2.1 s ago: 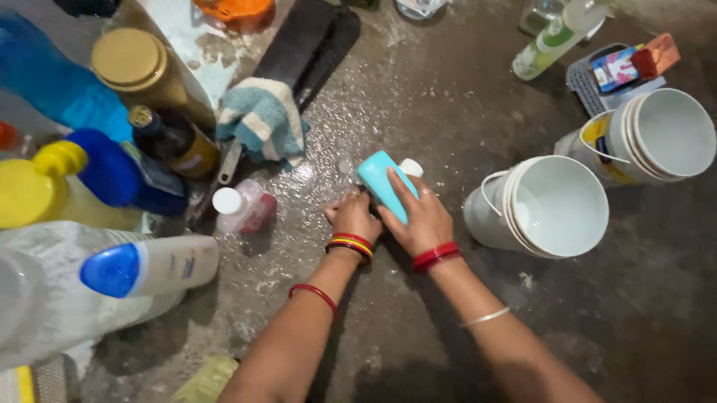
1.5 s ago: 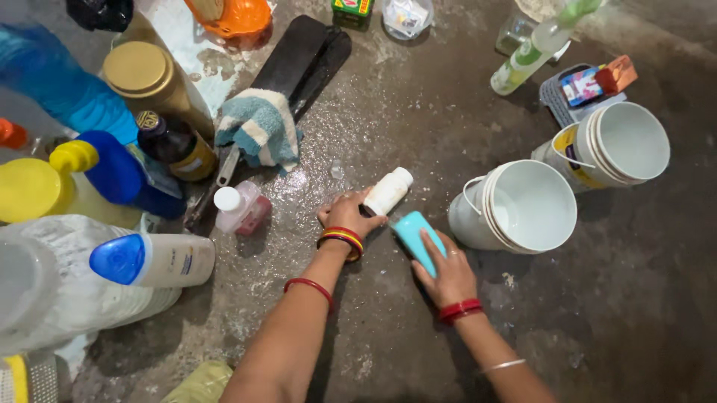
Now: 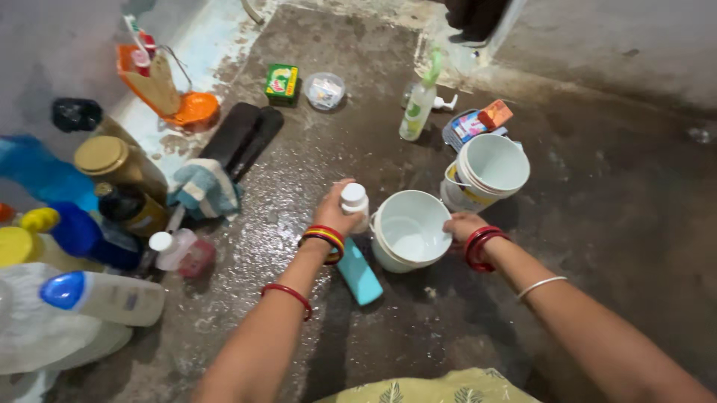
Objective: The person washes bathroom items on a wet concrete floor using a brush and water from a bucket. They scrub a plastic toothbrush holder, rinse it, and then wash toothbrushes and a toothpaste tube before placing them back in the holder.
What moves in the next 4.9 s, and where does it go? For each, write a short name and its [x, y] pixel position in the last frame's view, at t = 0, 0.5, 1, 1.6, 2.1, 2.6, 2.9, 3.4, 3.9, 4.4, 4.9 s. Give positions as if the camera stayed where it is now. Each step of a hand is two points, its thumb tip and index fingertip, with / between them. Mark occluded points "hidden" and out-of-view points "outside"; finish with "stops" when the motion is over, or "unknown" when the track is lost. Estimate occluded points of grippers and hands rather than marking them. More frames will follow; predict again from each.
small white bottle: [355, 206] [352, 211] [369, 207] [372, 206] [375, 210] [405, 203] hidden hidden hidden [419, 178] [428, 163]
white plastic bucket: [409, 231] [411, 209] [415, 173] [421, 174] [418, 169] [409, 207] [407, 214] [402, 211] [396, 204] [418, 205] [419, 204]
left hand: [362, 214]/[351, 180] [361, 212]/[345, 196] [378, 219]/[364, 197] [380, 215]/[368, 192] [374, 219]/[364, 194] [407, 214]/[401, 188] [419, 224]/[407, 212] [408, 221]/[404, 205] [407, 212]/[401, 200] [403, 196]/[413, 165] [419, 177]/[418, 141]
right hand: [442, 225]/[437, 221] [435, 205]/[438, 196] [418, 191]/[442, 157] [426, 190]/[452, 160] [426, 184]/[450, 155] [435, 203]/[436, 186] [422, 192]/[417, 173] [417, 189]/[410, 173] [419, 182]/[417, 171] [435, 191]/[457, 170] [418, 188]/[432, 157]

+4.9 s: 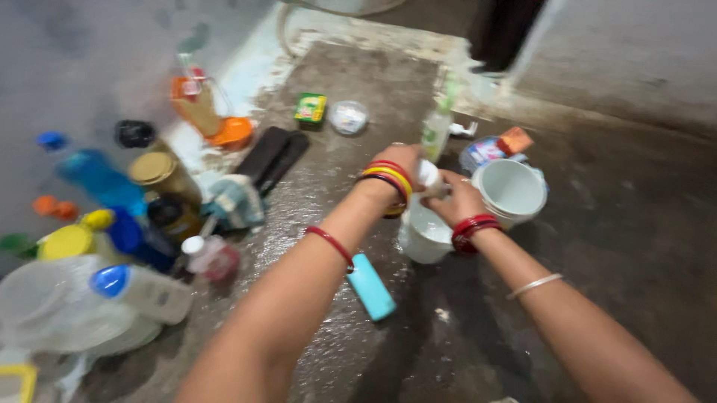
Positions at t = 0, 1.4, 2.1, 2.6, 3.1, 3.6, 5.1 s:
small white bottle: [430, 179] [169, 154] [184, 152] [188, 156] [192, 160] stops
left hand: [423, 192]/[422, 159] [105, 175]/[106, 146] [172, 156]/[172, 134] [194, 147]/[200, 151] [202, 149]/[206, 145] [214, 164]/[223, 153] [222, 158]/[233, 153]
right hand: [423, 202]/[437, 175] [141, 178]/[164, 160] [191, 183]/[210, 147] [214, 182]/[229, 155] [222, 184]/[233, 157] [234, 177]/[245, 152] [256, 165]/[258, 155]

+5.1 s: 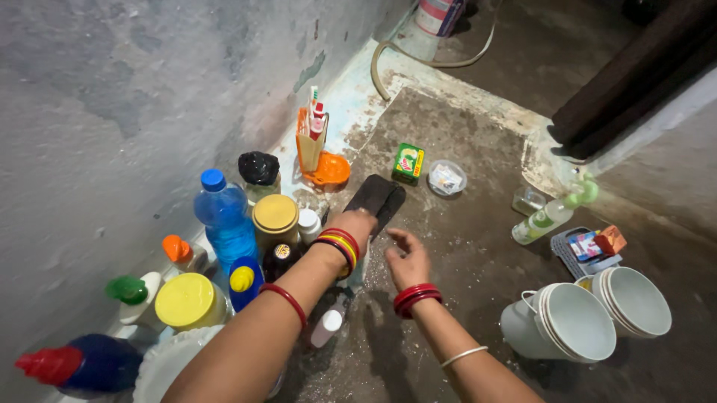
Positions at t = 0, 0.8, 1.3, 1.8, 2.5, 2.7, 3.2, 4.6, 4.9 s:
orange and cream toothbrush holder: [315, 150] [315, 150] [315, 150] [426, 216] [450, 281] [453, 281] [463, 275] [475, 256] [470, 295]
blue and white toothbrush with green bristles: [314, 100] [314, 100] hidden hidden hidden hidden [493, 243] [469, 249] [469, 249]
white toothbrush with orange bristles: hidden hidden [319, 116] [379, 167] [478, 250] [482, 249] hidden [472, 250] [472, 250]
red toothpaste tube with pale cap: [317, 127] [317, 127] [315, 140] [422, 193] [456, 268] [464, 267] hidden [465, 255] [465, 255]
flattened red toothpaste tube: [319, 111] [319, 111] [326, 119] [453, 179] [483, 263] [487, 263] [492, 249] [490, 261] [490, 261]
left hand: [362, 235]/[370, 230] [319, 155]/[310, 126] [307, 149]/[300, 149] [410, 216]/[407, 208] [441, 272]/[446, 266] [442, 272]/[453, 263] [454, 307]/[452, 283] [494, 250]/[482, 234] [493, 338]/[494, 333]
right hand: [390, 245]/[392, 234] [362, 195]/[363, 181] [372, 200]/[373, 187] [438, 246]/[455, 226] [468, 298]/[484, 279] [477, 296]/[491, 272] [510, 289]/[512, 269] [548, 319]/[547, 312] [554, 367]/[546, 334]

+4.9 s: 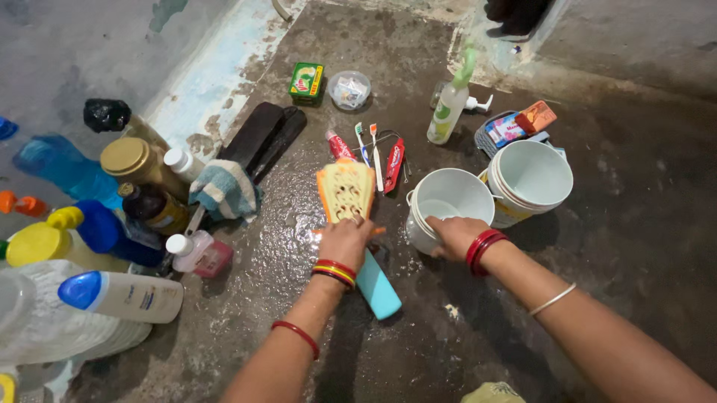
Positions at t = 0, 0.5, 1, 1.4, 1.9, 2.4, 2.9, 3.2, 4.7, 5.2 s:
turquoise scrub brush: [376, 285] [376, 285] [376, 285] [376, 285] [369, 296] [398, 289] [370, 232] [381, 226] [407, 209] [397, 243]
white plastic bucket: [449, 209] [457, 238] [426, 288] [447, 214] [457, 219] stops
orange and cream toothbrush holder: [346, 197] [352, 211] [349, 194] [359, 216] [353, 241] [354, 246] [345, 240] [350, 238] [340, 238] [318, 247]
left hand: [363, 234]/[367, 230] [326, 199]/[323, 185] [372, 195]/[381, 204] [354, 212]/[358, 199] [322, 239]/[326, 238] [327, 252]/[308, 226] [349, 256]/[310, 229] [351, 254]/[314, 222] [300, 244]/[291, 218] [338, 267]/[334, 223]
right hand: [435, 255]/[432, 225] [467, 248]/[445, 219] [363, 266]/[373, 239] [432, 232]/[450, 218] [379, 296]/[376, 278] [399, 304]/[387, 268] [364, 264]/[360, 227] [367, 257]/[365, 222] [402, 226]/[414, 202] [390, 259]/[399, 235]

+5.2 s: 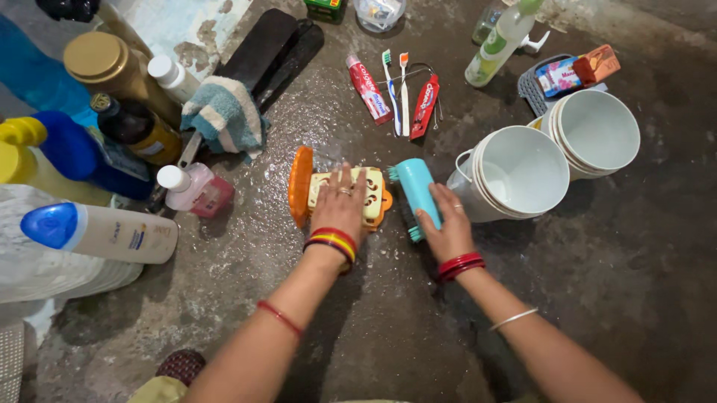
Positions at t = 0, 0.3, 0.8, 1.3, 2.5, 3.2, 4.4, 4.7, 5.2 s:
turquoise scrub brush: [417, 197] [401, 212] [396, 212] [428, 206] [395, 204] [399, 204] [399, 202] [398, 230] [397, 220]
orange and cream toothbrush holder: [339, 195] [337, 201] [331, 186] [351, 209] [371, 211] [372, 209] [371, 205] [376, 203] [375, 199]
left hand: [359, 219]/[359, 170] [345, 208]/[350, 179] [379, 229]/[342, 174] [352, 209]/[360, 204] [380, 249]/[357, 167] [380, 236]/[352, 162] [380, 236]/[355, 161] [377, 232]/[359, 162] [373, 233]/[362, 159]
right hand: [418, 216]/[430, 190] [398, 241]/[395, 210] [409, 231]/[405, 200] [436, 220]/[447, 193] [394, 238]/[398, 204] [401, 233]/[398, 201] [401, 235]/[399, 201] [395, 254]/[394, 214] [399, 249]/[397, 210]

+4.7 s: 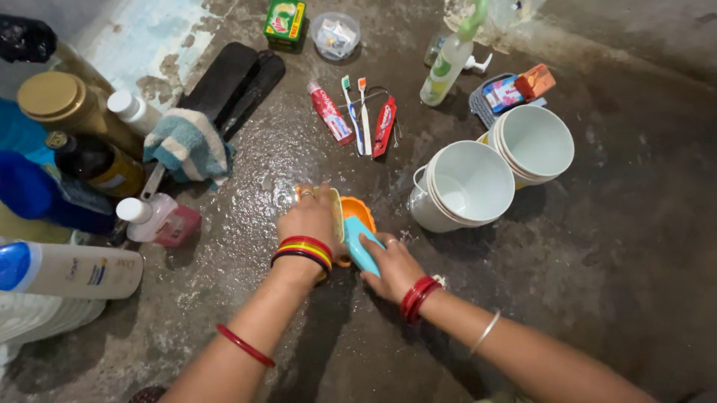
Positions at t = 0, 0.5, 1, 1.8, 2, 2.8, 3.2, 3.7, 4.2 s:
turquoise scrub brush: [363, 245] [361, 235] [375, 247] [366, 211] [367, 242] [371, 216] [365, 212] [364, 244] [366, 210]
right hand: [364, 269]/[360, 230] [367, 264]/[363, 226] [386, 261]/[384, 225] [374, 242]/[370, 210] [374, 257]/[363, 224] [376, 250]/[368, 218] [376, 246]/[372, 213] [372, 256]/[362, 222] [374, 245]/[370, 213]

